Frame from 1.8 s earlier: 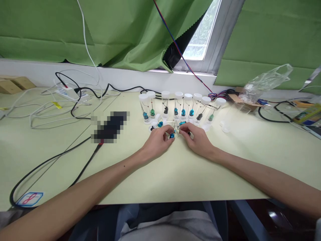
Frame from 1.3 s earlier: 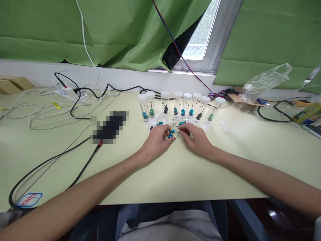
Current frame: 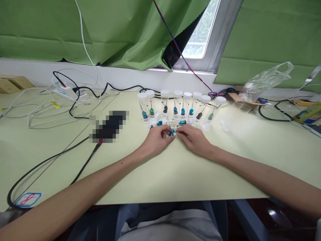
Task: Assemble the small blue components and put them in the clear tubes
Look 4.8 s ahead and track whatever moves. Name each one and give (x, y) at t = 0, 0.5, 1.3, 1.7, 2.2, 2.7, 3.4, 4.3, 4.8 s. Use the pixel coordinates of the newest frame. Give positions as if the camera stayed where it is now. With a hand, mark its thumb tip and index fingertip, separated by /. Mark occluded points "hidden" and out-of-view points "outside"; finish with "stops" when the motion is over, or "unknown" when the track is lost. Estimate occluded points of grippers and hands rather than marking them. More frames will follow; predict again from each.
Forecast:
left hand: (175, 136)/(173, 135) (179, 138)/(168, 139) (175, 140)/(175, 134) (173, 140)/(176, 136) (171, 141)/(174, 138) (170, 141)/(175, 138) (174, 141)/(170, 140) (176, 138)/(173, 140) (178, 137)/(176, 141)

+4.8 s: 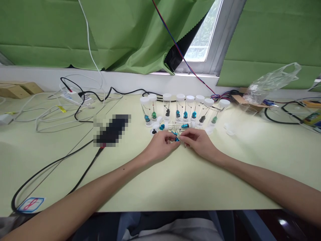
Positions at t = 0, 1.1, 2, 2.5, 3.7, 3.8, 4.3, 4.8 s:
left hand: (181, 141)/(179, 145) (185, 147)/(178, 149) (186, 147)/(178, 150) (186, 147)/(182, 149) (180, 142)/(175, 146) (180, 142)/(175, 145) (181, 142)/(177, 143) (184, 143)/(174, 147)
right hand: (180, 137)/(181, 141) (182, 140)/(182, 144) (179, 139)/(186, 146) (178, 138)/(188, 145) (179, 154)/(183, 154) (178, 155)/(183, 156) (180, 153)/(183, 156) (181, 135)/(187, 143)

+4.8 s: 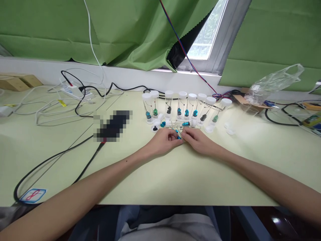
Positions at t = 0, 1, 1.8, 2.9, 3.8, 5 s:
right hand: (182, 133)/(188, 140) (180, 136)/(187, 142) (189, 129)/(187, 127) (187, 131)/(183, 130) (188, 131)/(186, 132) (184, 133)/(185, 135)

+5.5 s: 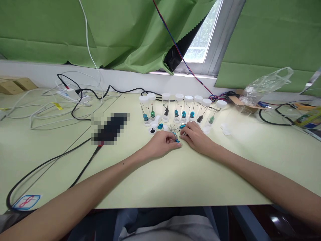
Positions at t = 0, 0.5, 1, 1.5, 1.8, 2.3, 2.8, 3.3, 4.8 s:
thin metal pin: hidden (182, 134) (185, 129) (193, 122) (189, 127) (197, 119) (193, 120) (192, 120) (180, 137)
right hand: (182, 135)/(182, 136) (182, 135)/(182, 138) (190, 125)/(188, 128) (198, 119)/(197, 121) (191, 121)/(191, 125) (203, 114)/(204, 119) (201, 116)/(202, 119) (197, 118)/(201, 115) (183, 135)/(182, 133)

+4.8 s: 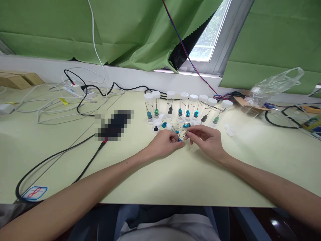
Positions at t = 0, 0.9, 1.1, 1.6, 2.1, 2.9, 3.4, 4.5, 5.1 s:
small blue component: (180, 140) (180, 140) (180, 140) (180, 140) (178, 137) stops
left hand: (186, 143)/(174, 147) (188, 143)/(174, 147) (188, 143)/(174, 147) (188, 142)/(174, 147) (186, 139)/(176, 146) (185, 136)/(177, 142) stops

